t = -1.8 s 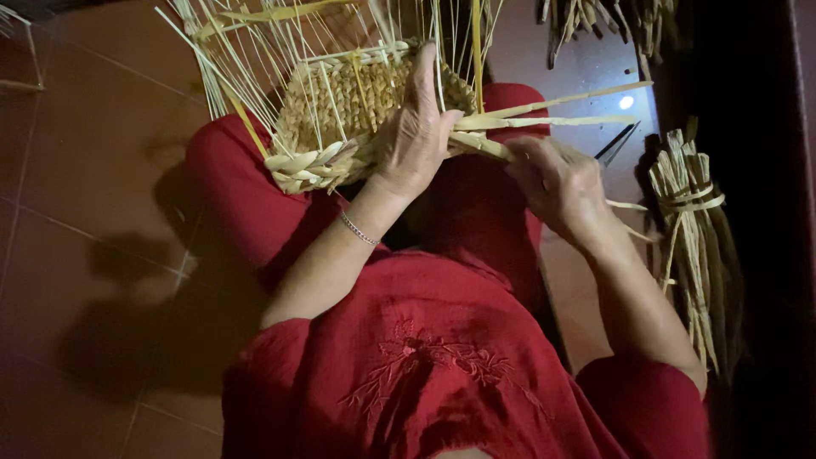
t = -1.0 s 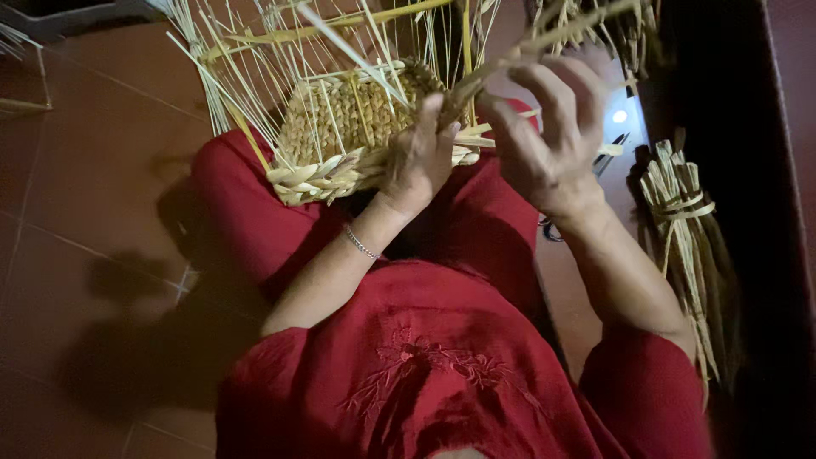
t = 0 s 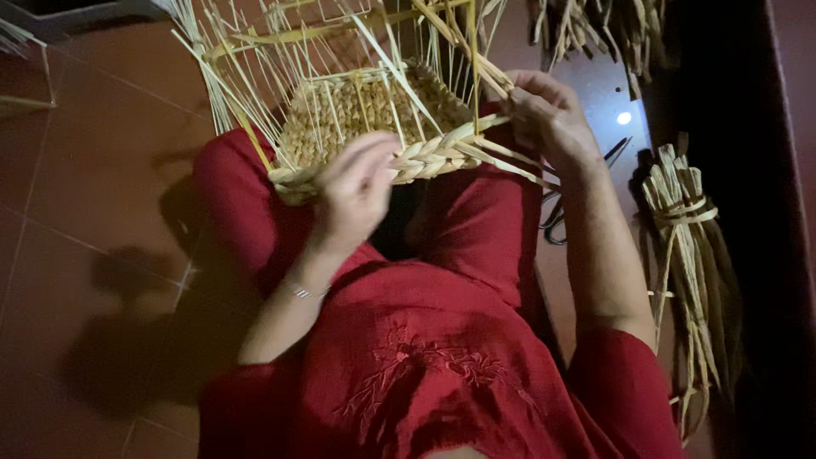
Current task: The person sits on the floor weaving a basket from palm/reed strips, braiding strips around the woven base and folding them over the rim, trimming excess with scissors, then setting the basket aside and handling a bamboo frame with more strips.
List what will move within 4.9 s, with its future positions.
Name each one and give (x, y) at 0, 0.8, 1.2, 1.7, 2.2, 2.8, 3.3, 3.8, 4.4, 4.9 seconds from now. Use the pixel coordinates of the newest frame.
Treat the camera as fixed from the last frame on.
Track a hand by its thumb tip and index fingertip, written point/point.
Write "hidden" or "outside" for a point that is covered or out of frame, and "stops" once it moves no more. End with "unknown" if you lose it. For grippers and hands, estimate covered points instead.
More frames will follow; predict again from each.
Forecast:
woven reed basket with frame: (370, 112) (358, 118) (372, 102) (363, 112) (351, 132) (398, 134) (409, 126) (416, 124) (408, 117) (398, 134)
black-handled scissors: (567, 204) (567, 204) (567, 204) (567, 204) (567, 204) (599, 234) (439, 260) (318, 237) (337, 238) (474, 251)
left hand: (386, 157)/(393, 146) (262, 118)/(279, 119) (272, 97)/(292, 99) (270, 120)/(287, 120) (215, 156)/(227, 137) (340, 184)/(337, 163) (309, 138)/(369, 137) (328, 118)/(408, 143) (338, 121)/(408, 154) (316, 205)/(300, 199)
right hand: (512, 91)/(503, 88) (569, 83)/(555, 99) (622, 65)/(629, 64) (652, 114)/(607, 119) (583, 256)/(593, 266) (605, 233)/(631, 229) (576, 296)/(572, 253) (562, 280)/(544, 238) (538, 276)/(518, 224) (542, 297)/(564, 234)

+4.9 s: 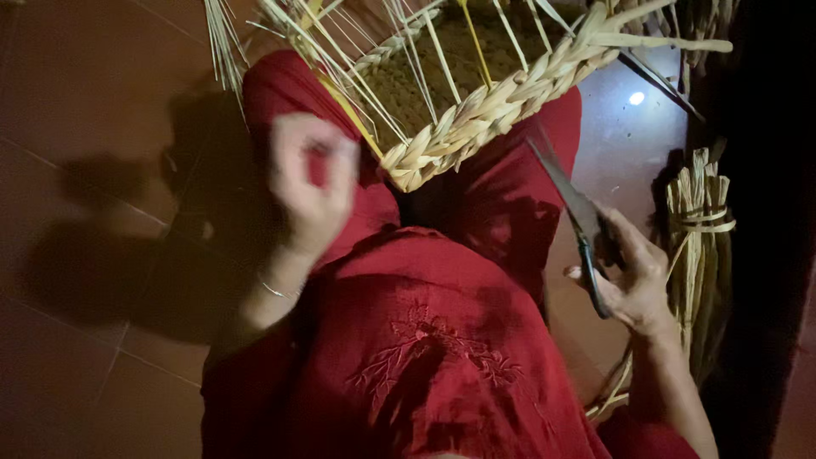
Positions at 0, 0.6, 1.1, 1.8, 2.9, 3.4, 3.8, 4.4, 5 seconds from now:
woven reed basket with frame: (453, 74) (446, 70) (442, 64) (438, 67) (440, 74) (437, 59) outside outside (363, 2)
black-handled scissors: (583, 223) (542, 205) (517, 185) (529, 205) (494, 194) (656, 162) (633, 152) (624, 184) (646, 164)
left hand: (351, 143)/(334, 135) (442, 150)/(437, 150) (440, 148)/(435, 150) (420, 168)/(418, 145) (351, 177)/(348, 172) (388, 164)/(360, 129) (263, 33)/(265, 16) outside outside
right hand: (563, 267)/(599, 206) (534, 229)/(555, 188) (507, 209)/(522, 165) (529, 224)/(542, 184) (502, 214)/(502, 170) (621, 178)/(661, 154) (596, 168)/(630, 147) (611, 195)/(630, 184) (629, 174)/(654, 160)

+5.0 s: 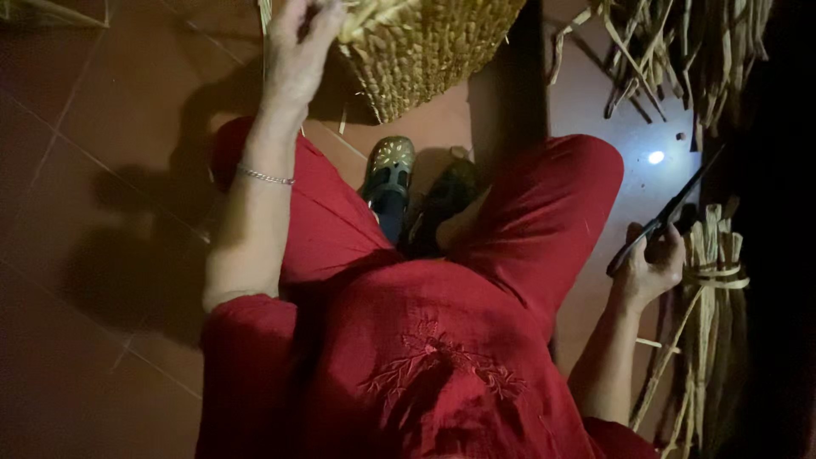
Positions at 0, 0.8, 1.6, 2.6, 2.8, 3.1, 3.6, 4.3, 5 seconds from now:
woven reed basket with frame: (414, 45) (453, 10) (426, 87) (429, 90) (429, 93) (427, 97) (426, 95) (428, 96) (417, 89)
black-handled scissors: (660, 219) (668, 219) (619, 245) (685, 257) stops
left hand: (338, 6)/(339, 10) (352, 37)/(359, 43) (326, 103)/(328, 102) (503, 140)/(499, 139) (501, 134)/(497, 129) (510, 145)/(508, 128) (497, 144)/(501, 102) (503, 149)/(502, 159) (522, 144)/(501, 156)
right hand: (644, 229)/(668, 218) (642, 232)/(664, 223) (601, 248)/(621, 247) (539, 149)/(543, 136) (536, 166)/(544, 167) (537, 185)/(547, 167) (543, 191)/(549, 176) (559, 208)/(554, 199) (549, 143)/(570, 140)

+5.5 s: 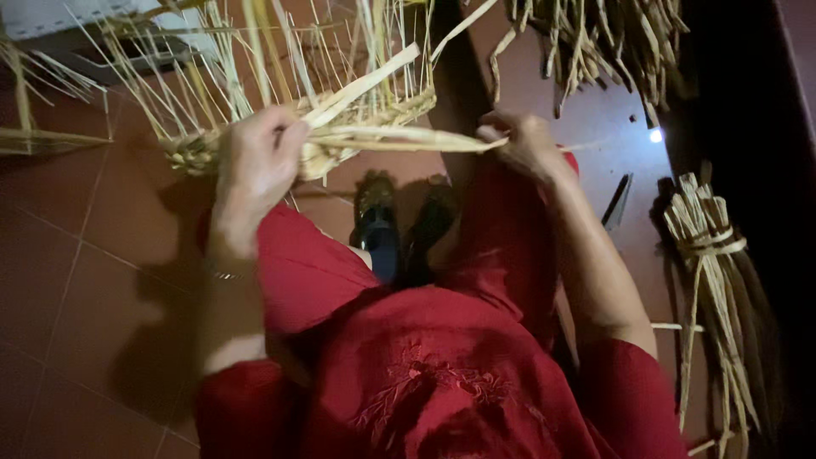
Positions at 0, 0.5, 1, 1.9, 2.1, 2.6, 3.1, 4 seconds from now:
woven reed basket with frame: (300, 108) (303, 137) (358, 101) (551, 115) (578, 112) (580, 104) (588, 101) (574, 138)
left hand: (294, 127)/(300, 131) (219, 195)/(215, 191) (212, 173)/(221, 174) (384, 105)/(393, 83) (407, 114)/(416, 89) (417, 109)/(434, 100) (434, 112)/(434, 100) (405, 127)/(407, 114)
right hand: (485, 130)/(487, 117) (416, 99)/(428, 80) (504, 60)/(520, 18) (695, 149)/(722, 134) (542, 157)/(541, 149) (451, 141)/(450, 103) (434, 143)/(430, 126) (542, 184)/(556, 183)

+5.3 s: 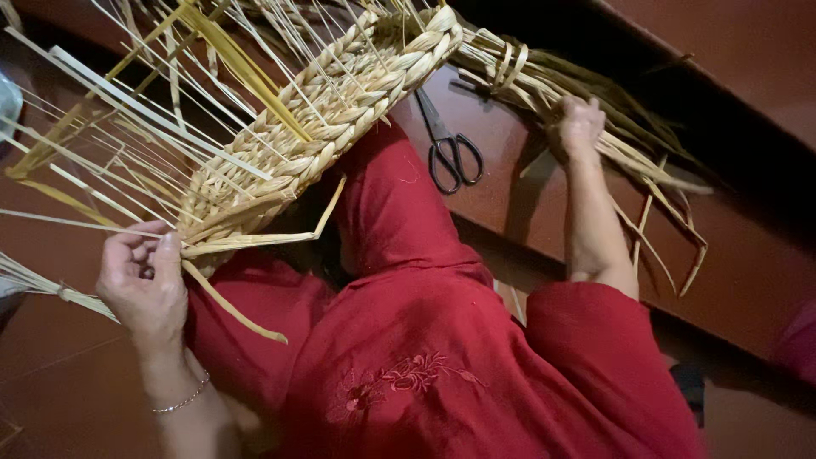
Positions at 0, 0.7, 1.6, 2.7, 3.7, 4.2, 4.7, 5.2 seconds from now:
woven reed basket with frame: (287, 134) (301, 122) (288, 65) (298, 57) (297, 51) (310, 57) stops
long dried reed strip: (631, 156) (561, 147) (370, 106) (372, 95) (387, 159) (354, 171) (371, 175) (446, 143)
left hand: (171, 237)/(159, 234) (181, 229)/(170, 227) (232, 203)/(222, 207) (219, 155)/(223, 134) (272, 186)/(258, 157) (254, 164)/(245, 171) (241, 148)/(182, 120) (263, 129)/(272, 131)
right hand: (553, 108)/(553, 88) (502, 116)/(500, 112) (237, 175)/(234, 157) (285, 218)/(250, 176) (282, 116)/(290, 107) (275, 119)/(297, 100) (307, 129)/(312, 120) (318, 167)/(286, 152)

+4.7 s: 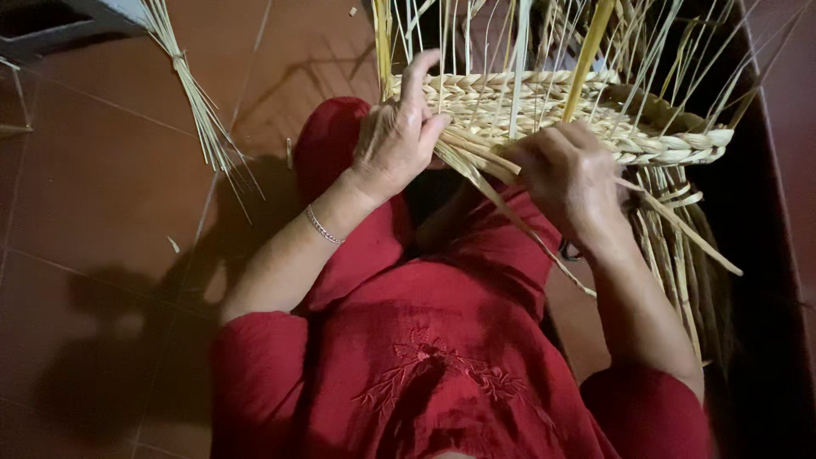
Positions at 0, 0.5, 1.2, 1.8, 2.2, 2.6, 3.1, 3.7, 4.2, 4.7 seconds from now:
long dried reed strip: (516, 221) (601, 252) (662, 222) (673, 162) (660, 189) (648, 177) (636, 190) (602, 187) (641, 202) (605, 202)
left hand: (440, 115)/(429, 62) (464, 115)/(466, 121) (464, 178)/(460, 149) (449, 151)/(444, 150) (449, 148)/(449, 143) (447, 151)/(440, 151) (458, 111)/(453, 103) (452, 140)/(474, 128) (459, 127)/(457, 126) (456, 120)/(444, 103)
right hand: (512, 151)/(521, 149) (489, 183)/(489, 156) (487, 164)/(515, 141) (483, 139)/(507, 128) (492, 140)/(505, 112) (476, 142)/(495, 121) (495, 142)/(511, 140) (504, 183)/(508, 172) (510, 163)/(512, 151) (481, 126)/(479, 123)

